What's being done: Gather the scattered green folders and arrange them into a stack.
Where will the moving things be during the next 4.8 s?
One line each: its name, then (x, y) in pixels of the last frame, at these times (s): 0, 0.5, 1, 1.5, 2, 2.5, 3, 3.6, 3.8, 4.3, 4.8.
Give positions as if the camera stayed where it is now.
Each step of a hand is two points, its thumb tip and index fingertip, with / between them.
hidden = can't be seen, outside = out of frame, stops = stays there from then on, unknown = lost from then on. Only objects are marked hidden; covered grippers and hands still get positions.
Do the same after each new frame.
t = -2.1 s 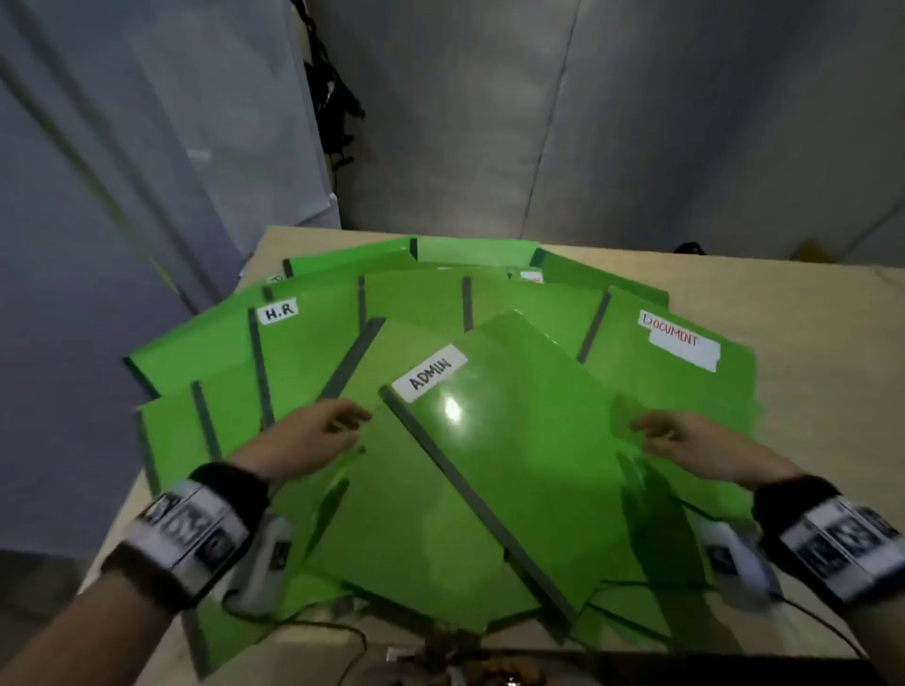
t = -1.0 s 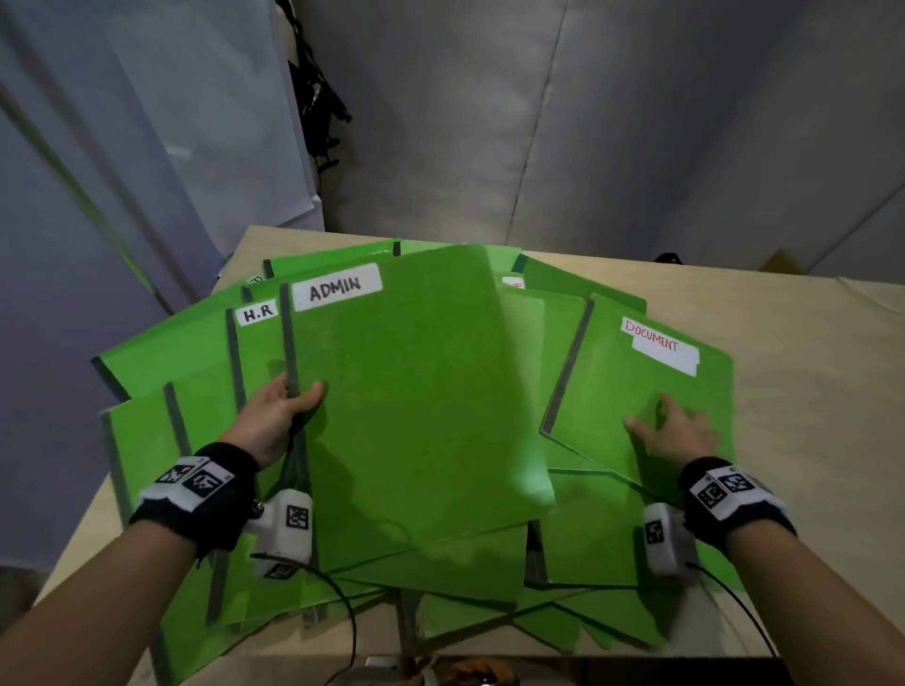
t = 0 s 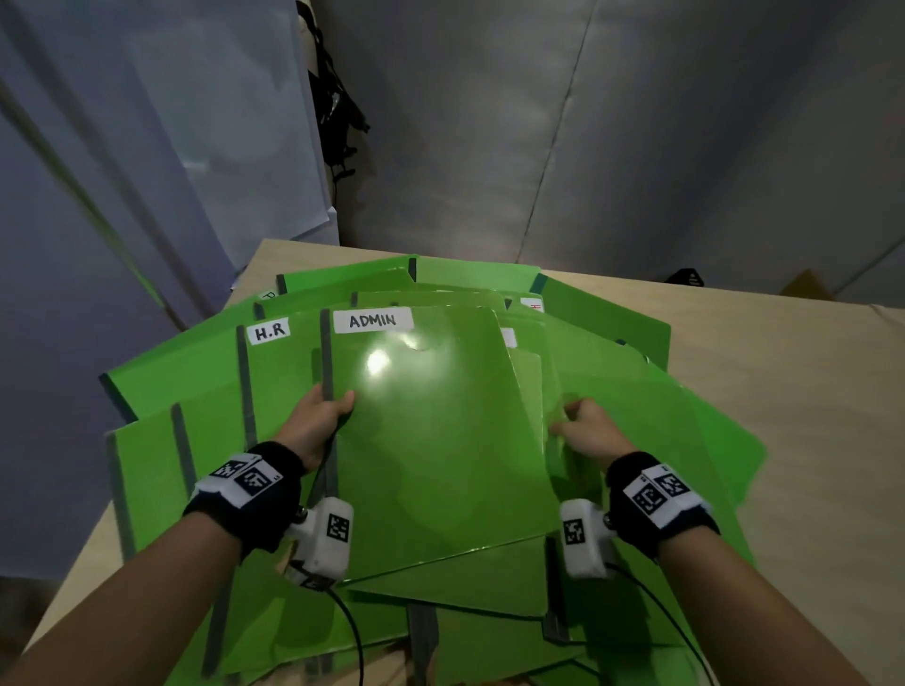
green folder stack with ADMIN label: (436, 436) (420, 462) (414, 447) (451, 489) (476, 504) (472, 501) (461, 469) (442, 468) (433, 467) (430, 444) (437, 453)
green folder with black H.R label: (283, 375) (283, 375) (283, 375) (283, 375) (296, 416) (328, 393) hidden hidden hidden hidden hidden
plain green folder with grey spine: (615, 545) (618, 495) (605, 495) (599, 514) hidden hidden hidden hidden hidden hidden hidden
left hand: (358, 400)/(342, 390) (340, 439)/(329, 414) (316, 442)/(297, 423) (376, 459)/(350, 438) (280, 438)/(233, 426) (327, 438)/(308, 400) (315, 440)/(328, 429) (361, 412)/(326, 395) (365, 446)/(323, 405) (346, 428)/(316, 400) (371, 433)/(326, 399)
right hand: (551, 430)/(557, 419) (636, 472)/(717, 467) (623, 473)/(695, 491) (586, 461)/(590, 479) (543, 461)/(566, 468) (538, 455)/(576, 438) (517, 445)/(561, 427) (516, 437)/(555, 424) (550, 440)/(570, 435) (545, 461)/(572, 447) (544, 450)/(533, 454)

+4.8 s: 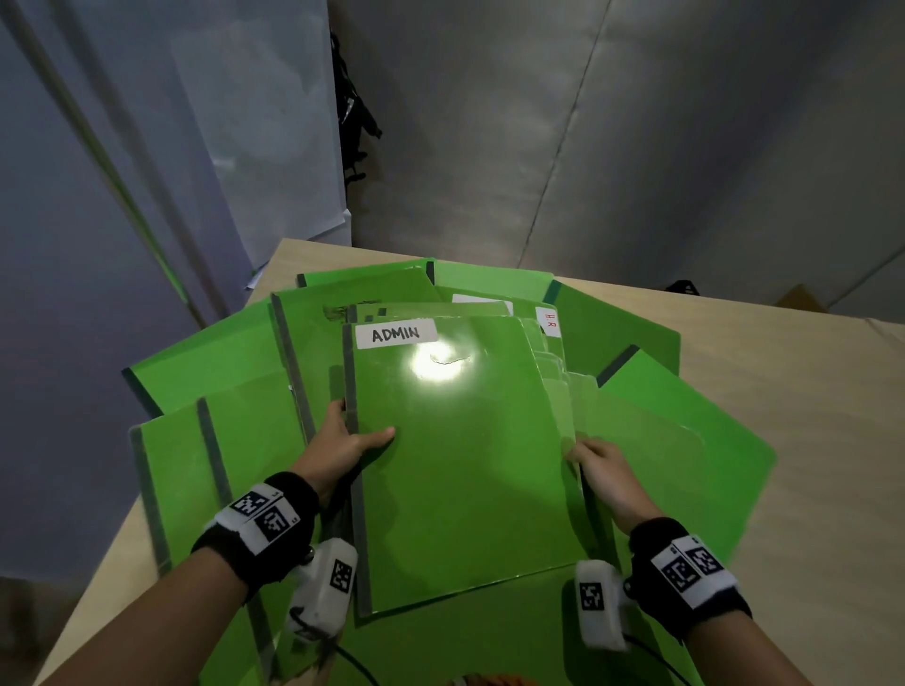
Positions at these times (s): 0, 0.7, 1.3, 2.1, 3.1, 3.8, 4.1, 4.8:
green folder stack with ADMIN label: (461, 453) (450, 458) (431, 454) (443, 478) (461, 515) (485, 508) (473, 506) (493, 502)
green folder with scribbled mark: (317, 347) (315, 353) (386, 295) (372, 283) (404, 316) (417, 321) (397, 294) (427, 297)
green folder with blue H.R label: (257, 438) (257, 438) (257, 438) (257, 438) (257, 438) (257, 438) (257, 438) (278, 480)
lime green folder with grey spine: (181, 474) (181, 474) (181, 474) (181, 474) (181, 474) (181, 474) (181, 474) (191, 497)
left hand: (403, 430)/(351, 397) (380, 430)/(332, 412) (374, 427)/(343, 417) (361, 438)/(355, 408) (380, 465)/(356, 436) (364, 418)/(328, 400) (384, 414)/(371, 406) (270, 443)/(166, 434)
right hand: (569, 450)/(556, 454) (544, 417)/(555, 418) (495, 413)/(546, 396) (574, 430)/(603, 440) (580, 438)/(585, 431) (580, 412)/(608, 401) (552, 388)/(588, 371) (546, 413)/(561, 389)

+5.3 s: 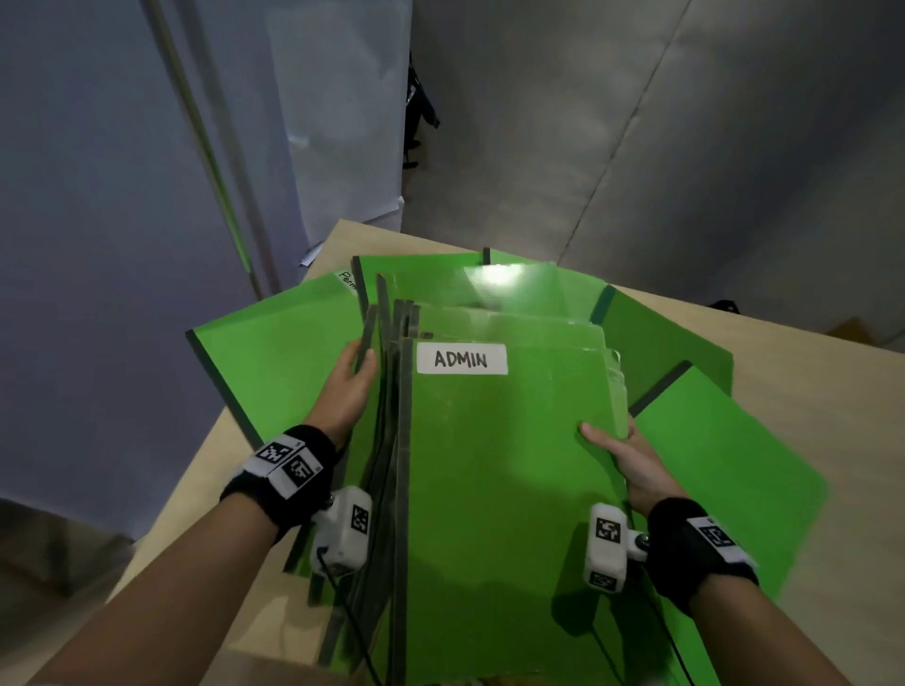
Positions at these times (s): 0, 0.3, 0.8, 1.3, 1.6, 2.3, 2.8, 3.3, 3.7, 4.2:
green folder stack with ADMIN label: (509, 502) (501, 504) (491, 502) (497, 502) (501, 501) (480, 499) (468, 493) (458, 502) (430, 520) (406, 518)
green folder with scribbled mark: (474, 287) (466, 292) (468, 303) (469, 307) (481, 311) (467, 305) (447, 288) (429, 297) (394, 316) (352, 299)
bright green folder with dark spine: (728, 481) (728, 481) (728, 481) (693, 462) (672, 424) hidden hidden hidden hidden hidden
pale green folder with dark spine: (577, 290) (577, 290) (577, 290) (577, 290) (577, 290) (577, 290) (596, 297) (588, 312) (570, 336) (560, 359)
left hand: (378, 347)/(364, 331) (437, 415)/(381, 364) (422, 433)/(382, 380) (416, 435)/(392, 374) (442, 426)/(396, 380) (413, 429)/(392, 384) (402, 431)/(368, 377) (401, 437)/(346, 384) (351, 464)/(314, 403) (321, 459)/(294, 422)
right hand: (572, 424)/(594, 402) (565, 421)/(598, 402) (644, 470)/(648, 458) (691, 499)/(754, 524) (663, 476)/(705, 468) (589, 422)/(588, 442) (553, 439)/(584, 429) (542, 458)/(565, 434) (509, 475)/(549, 439) (493, 466)/(538, 436)

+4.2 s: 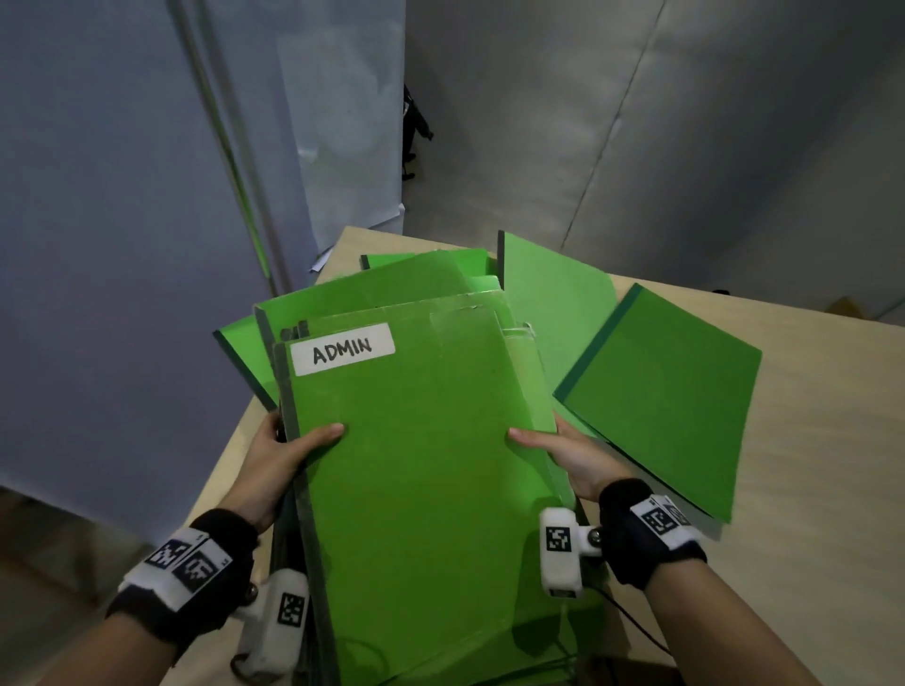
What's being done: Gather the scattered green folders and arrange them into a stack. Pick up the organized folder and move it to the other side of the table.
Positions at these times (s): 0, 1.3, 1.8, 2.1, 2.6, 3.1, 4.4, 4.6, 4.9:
green folder stack with ADMIN label: (427, 481) (535, 298) (541, 321) (537, 325) (541, 337) (591, 384) (505, 379) (505, 377) (506, 369)
green folder with scribbled mark: (368, 286) (534, 83) hidden hidden hidden hidden hidden hidden hidden
dark green folder with teal spine: (665, 396) (665, 396) (665, 396) (665, 396) (665, 396) (665, 396) (583, 300) stops
pale green folder with dark spine: (554, 304) (762, 63) (599, 105) (597, 114) (581, 123) (612, 233) (485, 250) (479, 252) (479, 243)
vivid green folder with black spine: (467, 262) (467, 262) (467, 262) (467, 262) (467, 262) (442, 339) (408, 307) (402, 308) (405, 301)
green folder with partly hidden handwritten label: (247, 354) (247, 354) (247, 354) (247, 354) (247, 354) (247, 354) (420, 274) (413, 277) (426, 252)
left hand: (349, 427)/(319, 402) (457, 277)/(411, 221) (485, 276)/(409, 165) (487, 316)/(417, 229) (476, 319)/(429, 314) (426, 362)/(388, 349) (399, 351)/(358, 320) (394, 334)/(338, 328) (418, 304)/(357, 340)
right hand: (503, 429)/(543, 406) (620, 315)/(640, 264) (651, 299)/(662, 242) (624, 312)/(658, 262) (591, 343)/(611, 330) (647, 369)/(681, 381) (548, 341)/(587, 343) (553, 336)/(600, 332) (546, 321)/(589, 341)

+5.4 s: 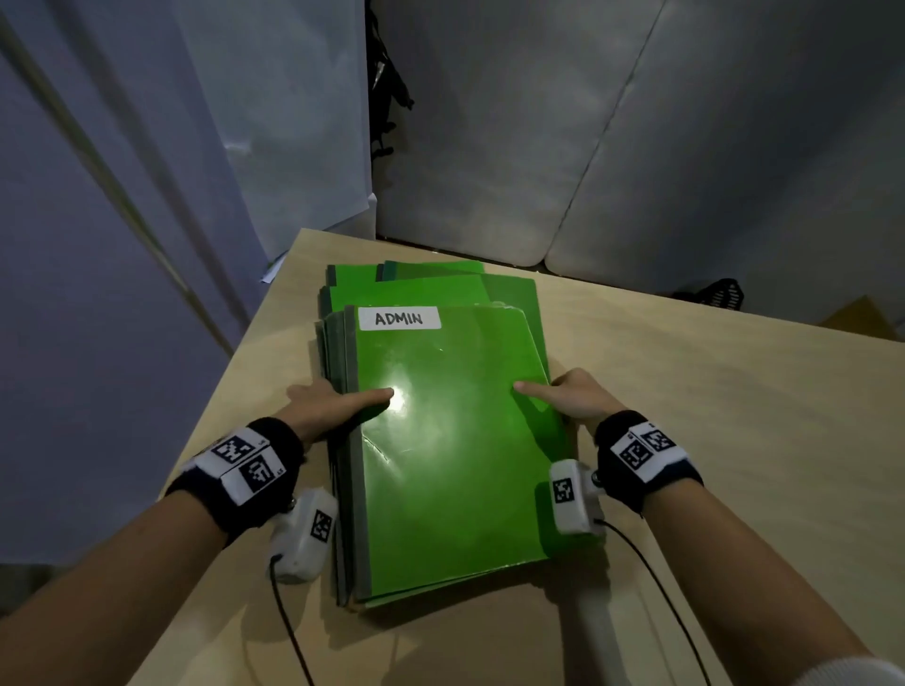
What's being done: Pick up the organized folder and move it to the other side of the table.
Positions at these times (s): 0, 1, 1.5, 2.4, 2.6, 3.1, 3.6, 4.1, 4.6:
green folder stack with ADMIN label: (452, 441) (479, 507) (518, 482) (584, 451) (599, 504) (643, 553) (647, 567) (605, 517) (604, 508)
dark green folder with teal spine: (519, 304) (602, 400) (830, 463) hidden hidden hidden hidden hidden hidden
pale green folder with dark spine: (417, 293) (463, 330) (524, 257) (655, 205) (698, 233) (756, 283) (770, 304) (702, 265) (730, 249)
vivid green folder with black spine: (353, 276) (399, 306) (430, 193) hidden hidden hidden hidden hidden hidden
left hand: (397, 387)/(350, 389) (441, 427)/(406, 426) (466, 412)/(396, 365) (510, 444)/(446, 319) (589, 435)/(453, 254) (601, 197)/(524, 192) (483, 73)/(558, 168) (461, 284)/(477, 329) (424, 378)/(510, 263)
right hand: (511, 386)/(540, 402) (535, 452)/(567, 451) (593, 453)/(605, 420) (703, 443)/(768, 342) (811, 425)/(849, 288) outside outside (769, 532)/(744, 385) (853, 340)/(842, 355)

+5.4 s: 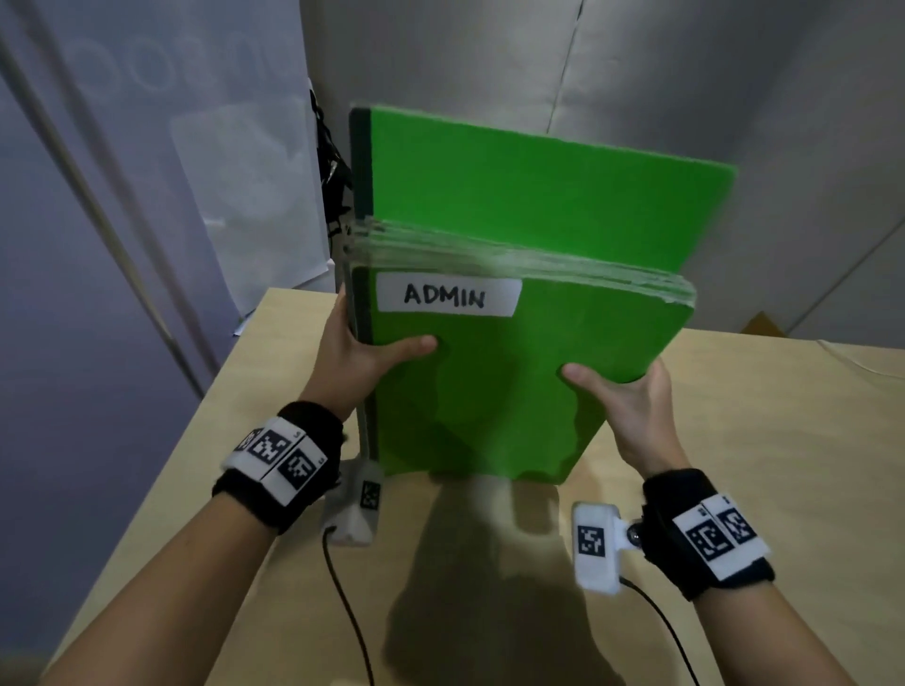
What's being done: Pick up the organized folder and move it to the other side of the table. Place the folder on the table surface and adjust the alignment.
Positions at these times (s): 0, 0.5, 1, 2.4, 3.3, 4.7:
green folder stack with ADMIN label: (498, 371) (494, 387) (497, 382) (506, 314) (719, 443) (805, 422)
pale green folder with dark spine: (534, 191) (531, 210) (530, 207) (524, 126) (710, 312) (775, 335)
left hand: (433, 347)/(403, 287) (429, 395)/(403, 334) (429, 379)/(395, 338) (443, 348)/(426, 341) (679, 446)/(646, 456) (750, 417)/(717, 433)
right hand: (566, 377)/(589, 337) (547, 418)/(572, 363) (549, 400)/(570, 366) (544, 383)/(560, 358) (784, 471)/(763, 461) (852, 436)/(876, 448)

